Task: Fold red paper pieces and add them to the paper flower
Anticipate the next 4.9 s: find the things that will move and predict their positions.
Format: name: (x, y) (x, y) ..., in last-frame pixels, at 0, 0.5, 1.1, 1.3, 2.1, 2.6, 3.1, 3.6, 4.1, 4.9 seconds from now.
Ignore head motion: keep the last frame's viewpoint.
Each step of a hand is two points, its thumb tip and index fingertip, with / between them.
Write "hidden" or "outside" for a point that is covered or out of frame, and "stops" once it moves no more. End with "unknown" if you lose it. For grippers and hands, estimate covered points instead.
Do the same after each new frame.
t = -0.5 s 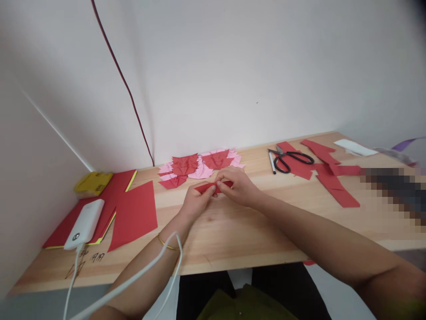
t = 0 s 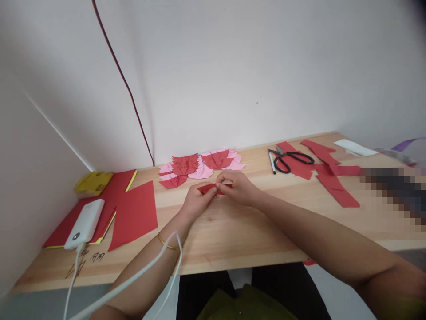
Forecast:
folded red paper piece: (212, 188) (213, 183) (213, 182) (212, 181) (211, 179) (211, 179) (211, 180) (212, 180) (211, 180) (223, 194)
left hand: (218, 189)/(219, 190) (219, 191)/(218, 188) (218, 190)/(217, 189) (218, 190)/(217, 190) (213, 187)/(213, 185) (213, 186)/(213, 186) (215, 186)/(214, 187) (205, 178)/(214, 186) (221, 191)/(219, 188) (222, 201)/(227, 203)
right hand: (220, 184)/(219, 188) (218, 181)/(220, 185) (220, 176)/(221, 186) (218, 179)/(219, 187) (218, 182)/(219, 187) (217, 182)/(217, 187) (218, 182)/(220, 188) (218, 180)/(219, 187) (216, 181)/(218, 187) (224, 194)/(226, 197)

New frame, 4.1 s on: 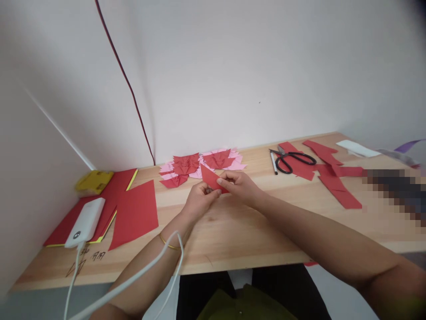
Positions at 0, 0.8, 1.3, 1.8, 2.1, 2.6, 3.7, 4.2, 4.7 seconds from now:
folded red paper piece: (212, 180) (223, 194) (225, 196) (227, 196) (228, 196) (228, 197) (216, 184) stops
left hand: (222, 191)/(220, 188) (223, 201)/(228, 203) (224, 204)/(225, 209) unknown
right hand: (217, 181)/(219, 187) (225, 194)/(227, 197) (230, 195)/(233, 197) (232, 199)/(236, 199) (238, 199)/(237, 198) (243, 198)/(240, 197) (225, 191)/(227, 187) (218, 189)/(221, 190) (219, 183)/(223, 186)

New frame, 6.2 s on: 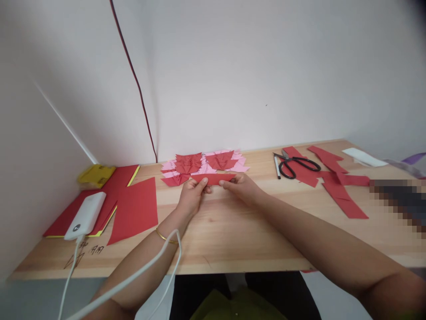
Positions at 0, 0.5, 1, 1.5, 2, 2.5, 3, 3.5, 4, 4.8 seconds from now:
folded red paper piece: (213, 179) (212, 180) (214, 176) (221, 188) (220, 189) (219, 189) (221, 187) (221, 192) stops
left hand: (209, 179)/(208, 185) (213, 183)/(212, 184) (207, 179)/(201, 185) (209, 184)/(213, 184) (218, 198)/(220, 201) (218, 196)/(214, 193) (214, 193)/(218, 194) (218, 200)/(221, 199) (219, 203)/(222, 204) (219, 199)/(219, 203)
right hand: (221, 182)/(218, 183) (219, 185)/(218, 181) (225, 179)/(225, 171) (236, 183)/(234, 176) (227, 191)/(227, 187) (224, 193)/(223, 187) (229, 191)/(225, 193) (227, 200)/(225, 200) (229, 200)/(228, 203) (229, 200)/(231, 204)

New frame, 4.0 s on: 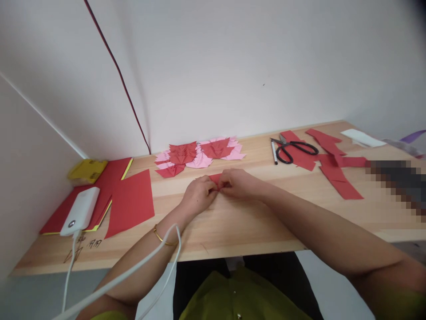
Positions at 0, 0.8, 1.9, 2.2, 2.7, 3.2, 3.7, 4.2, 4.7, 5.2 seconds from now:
folded red paper piece: (216, 180) (216, 181) (217, 182) (215, 182) (218, 183) (216, 178) (215, 178) (206, 172) (208, 175) (207, 176)
left hand: (215, 192)/(218, 193) (214, 188)/(215, 192) (213, 189)/(213, 187) (213, 189)/(212, 188) (209, 186)/(214, 186) (213, 184)/(216, 186) (211, 176)/(212, 179) (208, 171)/(211, 171) (206, 171)/(214, 172) (213, 175)/(216, 175)
right hand: (225, 189)/(224, 192) (225, 188)/(227, 192) (224, 188)/(223, 185) (220, 188)/(222, 184) (226, 191)/(222, 190) (225, 183)/(222, 184) (219, 177)/(221, 181) (217, 177)/(217, 179) (220, 173)/(219, 176) (219, 174)/(219, 178)

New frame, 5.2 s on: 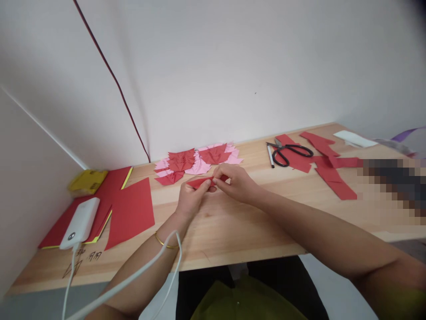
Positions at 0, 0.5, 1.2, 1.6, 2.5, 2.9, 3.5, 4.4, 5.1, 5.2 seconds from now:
folded red paper piece: (206, 182) (207, 182) (206, 180) (205, 180) (208, 179) (207, 180) (211, 179) (209, 179) (208, 176) (203, 174)
left hand: (211, 181)/(214, 181) (210, 180)/(213, 182) (212, 183)/(213, 183) (212, 183)/(213, 183) (216, 187)/(215, 184) (216, 185)/(216, 184) (209, 180)/(213, 186) (213, 185)/(214, 185) (206, 179)/(205, 180) (202, 177)/(201, 179)
right hand: (217, 180)/(218, 184) (218, 182)/(214, 182) (217, 180)/(217, 183) (217, 181)/(217, 183) (218, 181)/(219, 183) (216, 181)/(217, 184) (218, 179)/(221, 182) (214, 190)/(214, 185) (222, 182)/(218, 176) (222, 179)/(219, 171)

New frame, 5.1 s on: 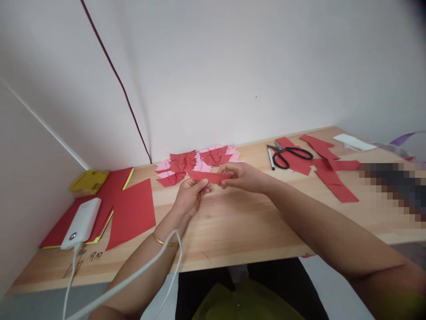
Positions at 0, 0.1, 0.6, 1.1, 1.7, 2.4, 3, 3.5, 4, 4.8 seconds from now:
folded red paper piece: (210, 177) (204, 175) (212, 178) (213, 176) (210, 177) (216, 169) (212, 166) (211, 166) (214, 168) (214, 166)
left hand: (208, 180)/(207, 182) (204, 178)/(202, 180) (211, 181)/(212, 182) (201, 173)/(213, 180) (211, 180)/(209, 181) (211, 170)/(211, 175) (212, 170)/(212, 171) (207, 167)/(209, 174) (214, 172)/(213, 173) (210, 169)/(213, 173)
right hand: (223, 184)/(220, 177) (224, 180)/(221, 172) (218, 185)/(217, 183) (221, 181)/(218, 178) (220, 177)/(218, 171) (215, 172)/(212, 176) (217, 169)/(214, 172) (218, 168)/(213, 174) (216, 170)/(214, 172) (217, 166)/(217, 173)

